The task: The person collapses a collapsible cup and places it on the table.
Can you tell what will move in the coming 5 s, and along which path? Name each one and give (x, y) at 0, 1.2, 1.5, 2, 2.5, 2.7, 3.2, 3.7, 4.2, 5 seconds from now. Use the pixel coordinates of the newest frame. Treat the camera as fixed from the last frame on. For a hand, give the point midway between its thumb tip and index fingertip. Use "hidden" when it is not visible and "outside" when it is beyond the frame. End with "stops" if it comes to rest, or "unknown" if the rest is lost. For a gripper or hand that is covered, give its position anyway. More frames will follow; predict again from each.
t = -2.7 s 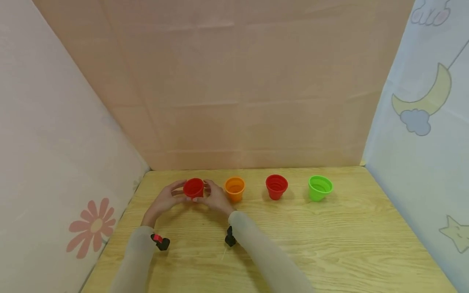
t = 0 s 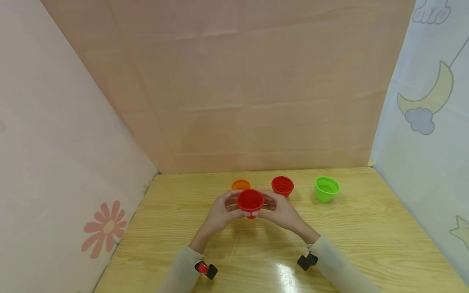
red collapsible cup: (251, 202) (268, 204) (266, 208) (266, 218) (266, 220) (267, 220) (266, 220) (265, 215) stops
left hand: (250, 204) (268, 206) (266, 207) (266, 212) (264, 214) stops
right hand: (256, 205) (275, 208) (274, 211) (275, 213) (274, 215) (274, 215) (274, 216) (276, 211) (275, 211) (273, 213)

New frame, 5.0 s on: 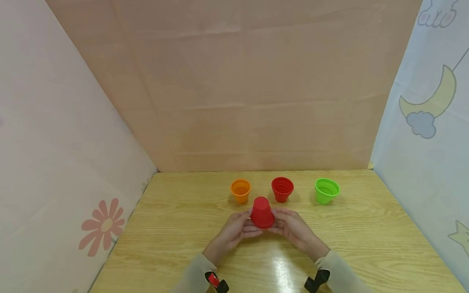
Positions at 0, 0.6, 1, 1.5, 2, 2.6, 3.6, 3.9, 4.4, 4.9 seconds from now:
red collapsible cup: (262, 213) (263, 219) (263, 221) (266, 223) (267, 225) (262, 221) (267, 220) (263, 222) stops
left hand: (260, 214) (262, 217) (262, 217) (265, 218) (266, 223) (261, 219) (264, 221) (261, 223) (259, 220) (261, 219)

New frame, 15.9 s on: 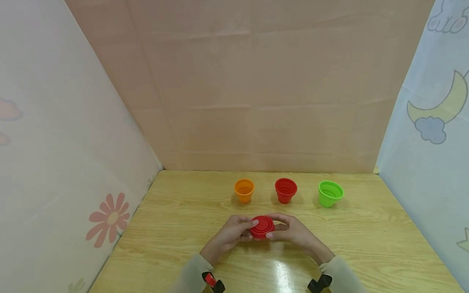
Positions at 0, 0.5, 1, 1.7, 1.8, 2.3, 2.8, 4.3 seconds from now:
red collapsible cup: (262, 227) (264, 224) (262, 225) (261, 227) (261, 227) (262, 230) (263, 232) (234, 218)
left hand: (262, 227) (259, 222) (260, 228) (258, 229) (258, 230) (258, 232) (256, 230) (228, 218)
right hand: (270, 228) (272, 226) (272, 229) (274, 224) (274, 225) (275, 231) (276, 233) (244, 219)

